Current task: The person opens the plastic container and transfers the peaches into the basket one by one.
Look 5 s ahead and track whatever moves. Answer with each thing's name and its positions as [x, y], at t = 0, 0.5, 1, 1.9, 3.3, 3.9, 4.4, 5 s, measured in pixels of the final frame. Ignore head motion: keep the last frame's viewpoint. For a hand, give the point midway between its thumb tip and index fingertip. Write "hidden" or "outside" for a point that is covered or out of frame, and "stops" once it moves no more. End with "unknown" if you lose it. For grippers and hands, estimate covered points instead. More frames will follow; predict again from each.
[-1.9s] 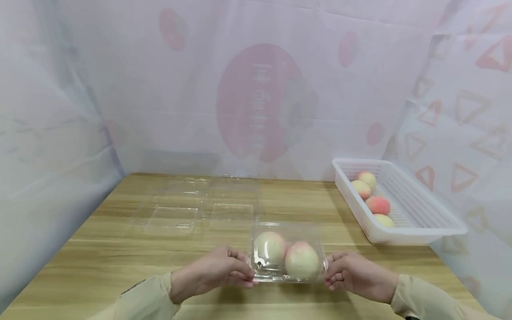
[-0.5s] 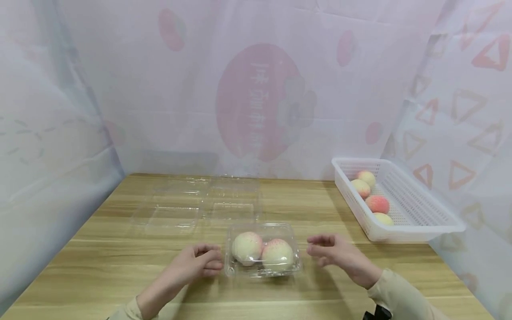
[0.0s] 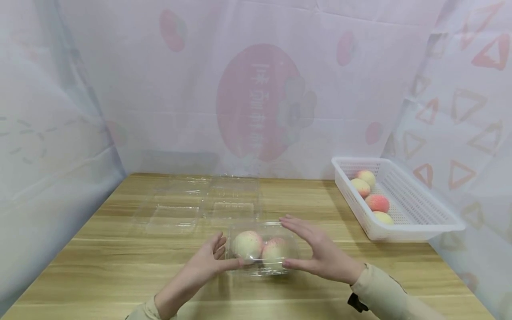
left hand: [226, 245] [231, 250] [233, 253] [235, 252] [242, 252] [241, 252] [236, 251] [236, 251]
right hand: [275, 242] [263, 252] [259, 254] stops

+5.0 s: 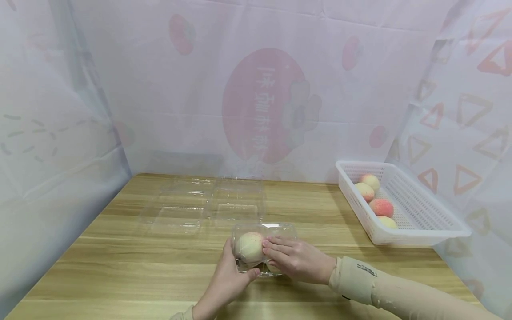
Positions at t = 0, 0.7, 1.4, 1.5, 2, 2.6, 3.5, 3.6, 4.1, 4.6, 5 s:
right hand: [259, 255] [259, 255] [259, 255] [259, 255] [260, 255] [261, 251] [263, 237] [264, 231] [275, 208] [288, 212] [289, 223]

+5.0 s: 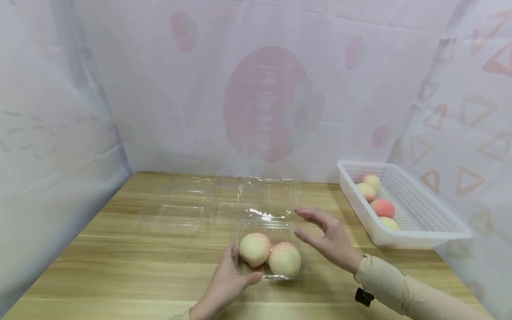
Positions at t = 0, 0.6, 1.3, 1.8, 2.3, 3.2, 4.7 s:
right hand: [289, 223] [282, 235] [278, 244] [278, 245] [276, 251] [274, 255] [273, 254]

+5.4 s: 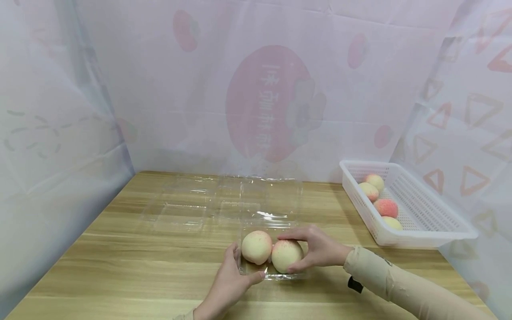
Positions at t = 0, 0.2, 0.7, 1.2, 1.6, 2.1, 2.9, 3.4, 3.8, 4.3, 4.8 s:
pale yellow peach: [287, 256] [287, 255] [288, 252] [288, 249] [289, 247] [291, 243] [293, 235] [297, 225] [304, 215] [314, 206] hidden
right hand: [276, 252] [276, 252] [278, 248] [278, 245] [279, 243] [281, 238] [283, 232] [289, 221] [296, 210] [307, 201] unknown

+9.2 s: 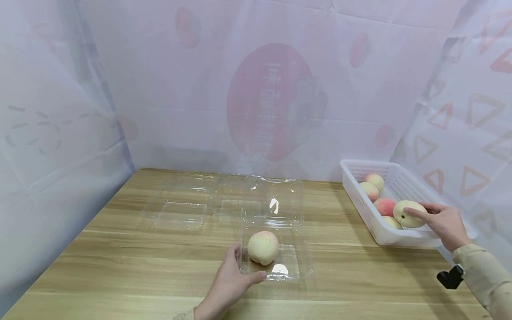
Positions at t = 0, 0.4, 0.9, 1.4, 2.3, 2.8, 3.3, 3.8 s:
pale yellow peach: [410, 213] [410, 214] [410, 214] [404, 209] [401, 203] [401, 203] [401, 203] hidden
right hand: [405, 207] [405, 207] [405, 207] [408, 205] [404, 201] [396, 198] [385, 197] [377, 197]

